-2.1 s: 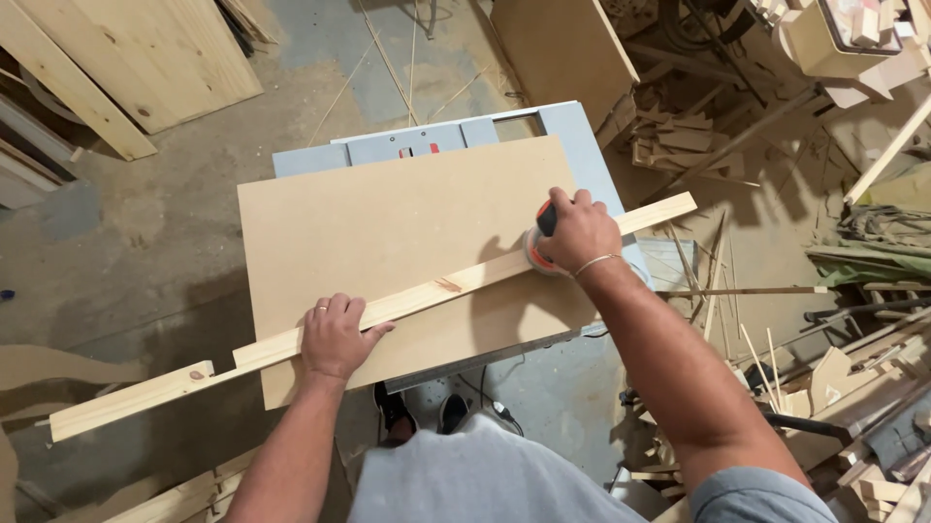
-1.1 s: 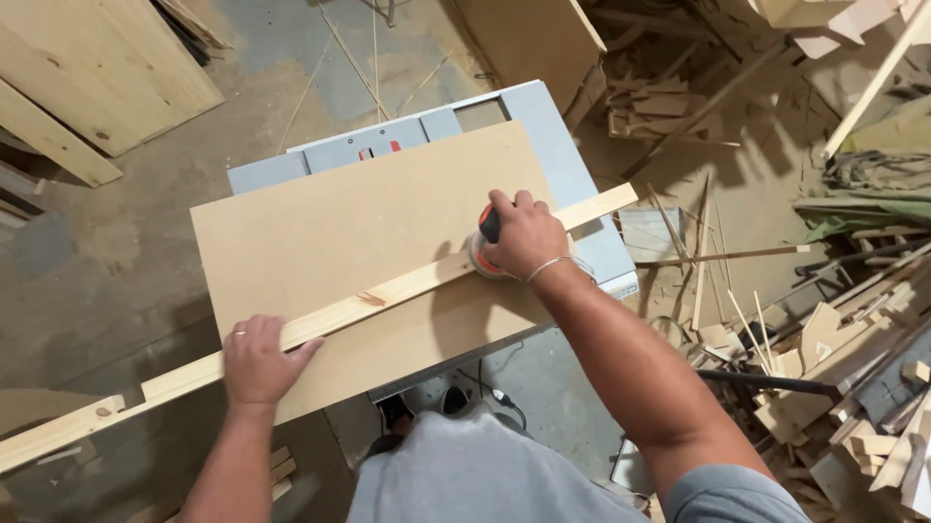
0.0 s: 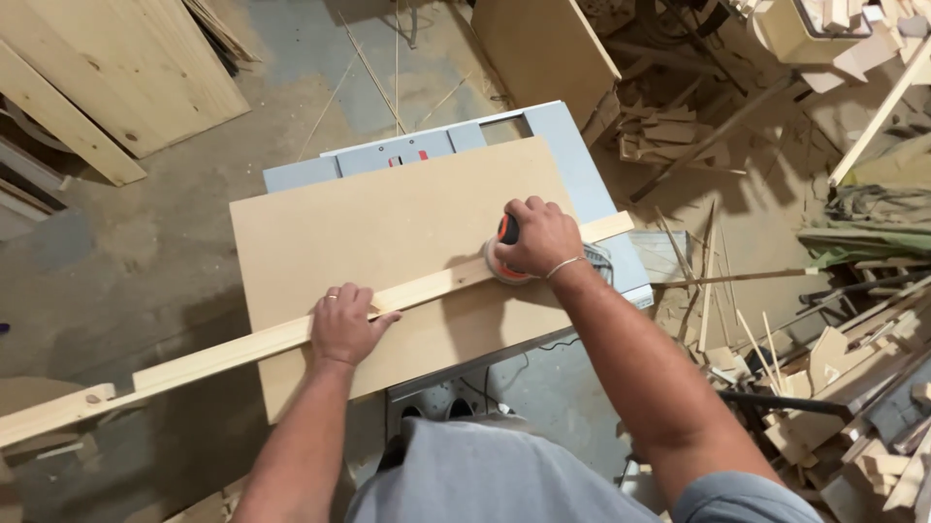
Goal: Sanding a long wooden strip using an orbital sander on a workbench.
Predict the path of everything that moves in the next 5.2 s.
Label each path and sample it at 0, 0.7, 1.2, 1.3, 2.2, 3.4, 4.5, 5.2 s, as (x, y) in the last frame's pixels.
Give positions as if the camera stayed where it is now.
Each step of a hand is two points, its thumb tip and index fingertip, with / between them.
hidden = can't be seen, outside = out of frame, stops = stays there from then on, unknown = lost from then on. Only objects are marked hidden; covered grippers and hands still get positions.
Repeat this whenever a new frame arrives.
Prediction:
long notched wooden strip: (298, 333) (282, 340) (280, 339) (280, 339) (280, 337) (251, 355) (253, 348) (256, 348)
orange and black orbital sander: (511, 250) (508, 262) (498, 268) (498, 267) (499, 273) (527, 248) (530, 250) (574, 239)
left hand: (401, 316)/(366, 306) (392, 319)/(359, 311) (390, 322)/(358, 312) (390, 322)/(358, 312) (389, 321)/(358, 309) (363, 335)/(326, 322) (414, 311)/(385, 296) (414, 313)/(386, 296)
right hand: (495, 250)/(510, 220) (488, 243)/(513, 229) (478, 244)/(497, 236) (480, 242)/(499, 235) (481, 248)/(500, 242) (506, 216)/(537, 209) (511, 223)/(541, 215) (562, 205)/(589, 200)

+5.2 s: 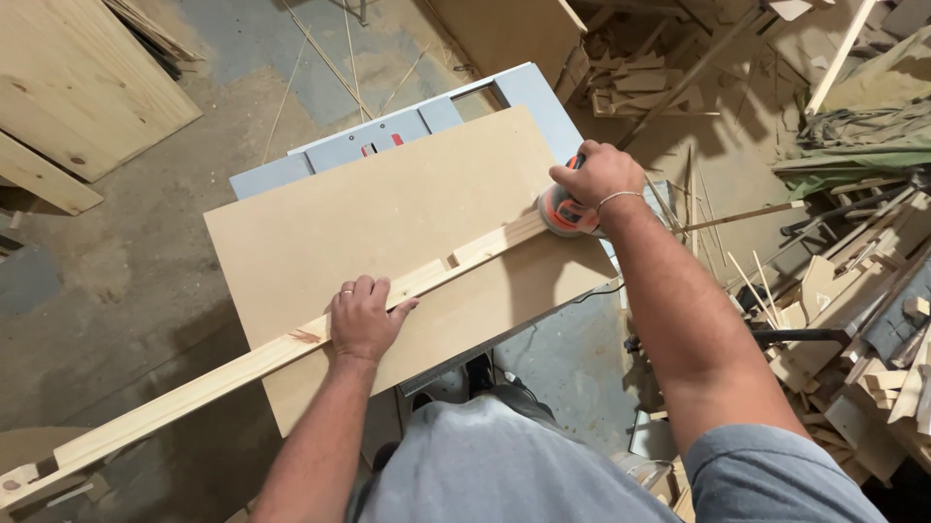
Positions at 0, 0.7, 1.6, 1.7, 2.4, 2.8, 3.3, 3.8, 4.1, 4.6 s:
orange and black orbital sander: (570, 203) (576, 200) (560, 202) (557, 203) (490, 238) (474, 244) (516, 220) (565, 197) (554, 201) (492, 228)
right hand: (554, 170)/(580, 161) (560, 169)/(583, 158) (545, 174)/(566, 162) (541, 175)/(562, 163) (461, 224)/(487, 203) (441, 227)/(468, 206) (491, 193)/(519, 180) (547, 164)/(573, 157) (535, 171)/(558, 159) (461, 205)/(487, 188)

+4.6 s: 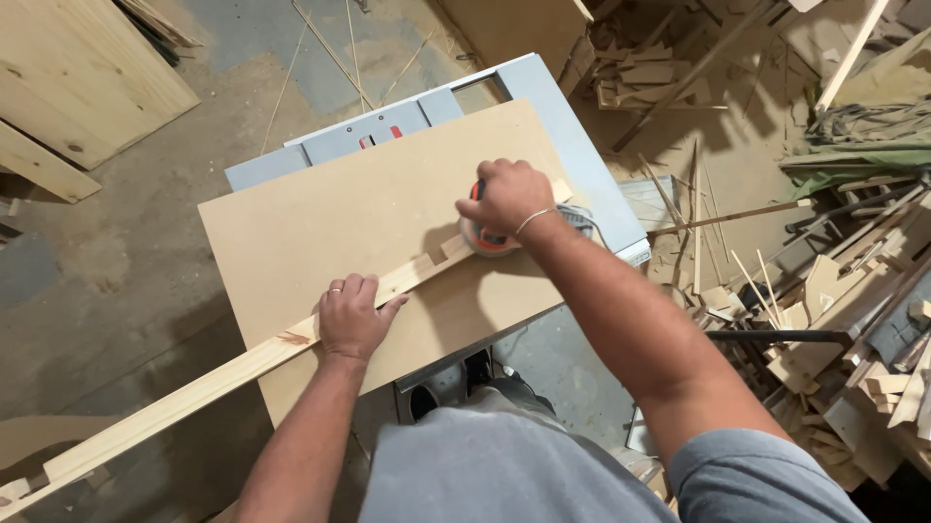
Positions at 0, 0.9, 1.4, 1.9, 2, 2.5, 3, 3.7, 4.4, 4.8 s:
long notched wooden strip: (250, 365) (249, 363) (247, 358) (246, 357) (245, 357) (252, 360) (257, 357) (272, 346) (367, 307) (371, 307)
orange and black orbital sander: (490, 227) (512, 212) (534, 194) (517, 216) (506, 223) (503, 233) (570, 196) (565, 195) (478, 237) (402, 287)
left hand: (403, 299)/(373, 285) (406, 299)/(374, 286) (407, 299)/(375, 285) (405, 298)/(374, 282) (404, 298)/(373, 282) (269, 377)/(235, 346) (147, 408)/(156, 401) (164, 395)/(169, 383) (313, 364)/(287, 342) (320, 358)/(304, 344)
right hand: (459, 204)/(486, 185) (486, 184)/(516, 171) (512, 164)/(541, 152) (499, 217)/(520, 167) (494, 230)/(506, 174) (492, 235)/(502, 188) (571, 192)/(584, 146) (571, 195)/(578, 145) (468, 243)/(474, 185) (391, 314)/(387, 259)

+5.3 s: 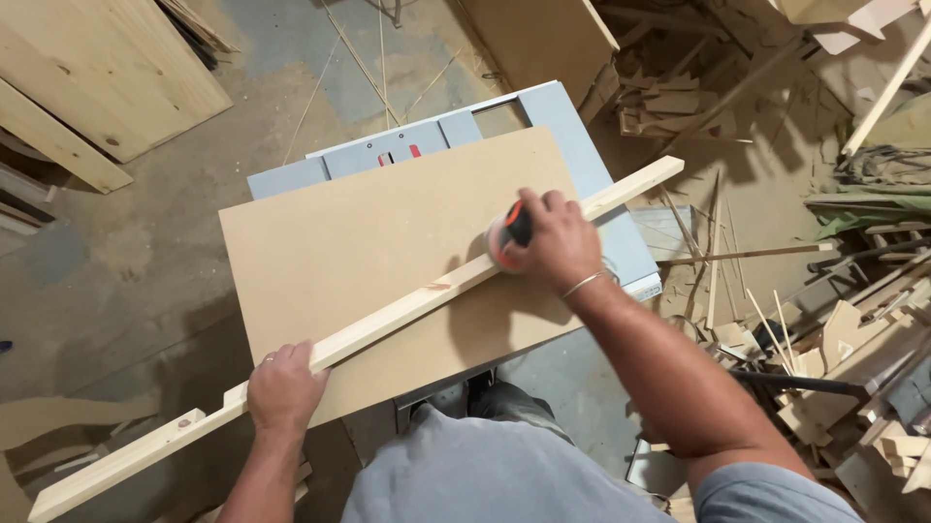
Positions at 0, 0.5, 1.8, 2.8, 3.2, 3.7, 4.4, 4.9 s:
long notched wooden strip: (390, 315) (391, 320) (399, 308) (399, 313) (423, 302) (473, 274) (458, 282) (466, 274)
orange and black orbital sander: (516, 237) (637, 164) (421, 284) (484, 282) (672, 312) (519, 279) (491, 261) (364, 335)
left hand: (317, 368)/(306, 362) (324, 362)/(311, 350) (353, 330)/(350, 326) (132, 473)/(110, 447) (134, 471)/(124, 445) (232, 428)/(231, 411) stops
right hand: (510, 249)/(523, 193) (636, 170)/(657, 119) (422, 297)/(413, 240) (486, 292)/(495, 237) (661, 302)/(706, 264) (513, 283)/(541, 225) (486, 261)/(503, 209) (360, 352)/(365, 288)

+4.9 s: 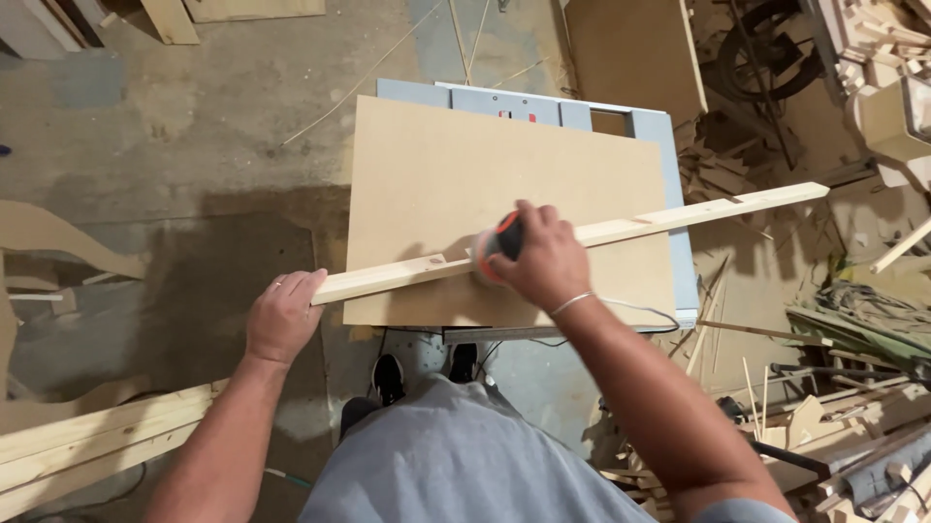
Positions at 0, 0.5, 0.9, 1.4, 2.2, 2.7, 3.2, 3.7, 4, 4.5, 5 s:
long notched wooden strip: (585, 235) (571, 236) (546, 244) (576, 237) (561, 241) (540, 244) (537, 238) (537, 229) (539, 222) (563, 205) (562, 198)
orange and black orbital sander: (502, 248) (471, 248) (585, 230) (638, 225) (397, 290) (313, 329) (300, 336) (303, 333) (355, 306) (485, 243) (486, 235)
left hand: (319, 297)/(322, 276) (318, 302)/(320, 280) (322, 307)/(324, 283) (324, 299)/(325, 279) (321, 309)/(318, 292) (328, 307)/(324, 288) (328, 310)/(327, 296) (326, 312)/(325, 302) (335, 315)/(326, 299) (329, 321)/(328, 301) (344, 324)/(326, 314)
right hand: (494, 262)/(518, 207) (462, 268)/(479, 210) (581, 230)/(611, 183) (645, 218)/(671, 182) (397, 310)/(388, 248) (321, 354)/(288, 292) (311, 359)/(277, 301) (312, 357)/(281, 300) (360, 327)/(343, 266) (480, 254)/(498, 194) (483, 247)/(496, 187)

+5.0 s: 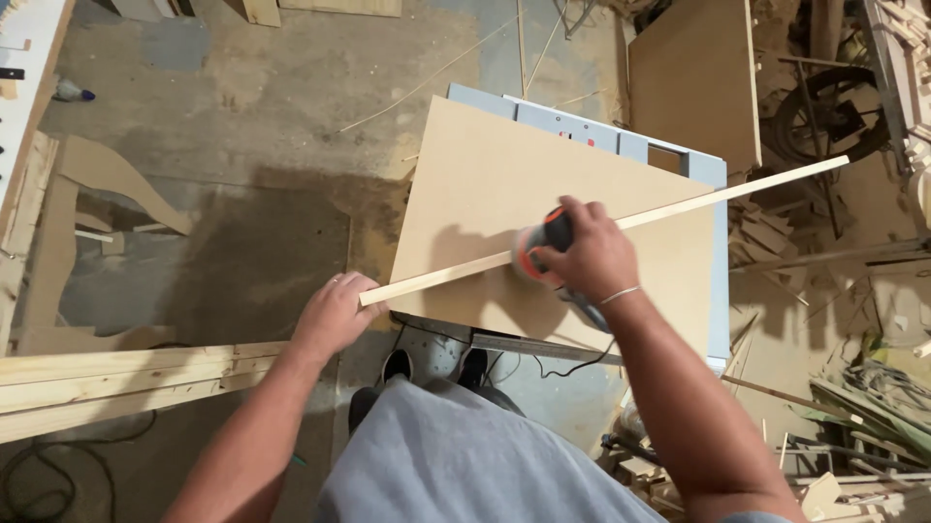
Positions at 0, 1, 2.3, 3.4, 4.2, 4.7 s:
long notched wooden strip: (623, 224) (665, 235) (609, 247) (642, 240) (632, 233) (631, 216)
orange and black orbital sander: (545, 245) (578, 236) (502, 244) (503, 245) (423, 259) (492, 251)
left hand: (390, 308)/(374, 296) (432, 262)/(399, 257) (406, 271)/(391, 233) (426, 274)/(418, 239) (398, 258)/(410, 227) (454, 310)/(447, 271)
right hand: (541, 257)/(562, 202) (575, 244)/(601, 194) (497, 259)/(506, 205) (502, 258)/(512, 206) (420, 276)/(425, 220) (484, 263)/(503, 208)

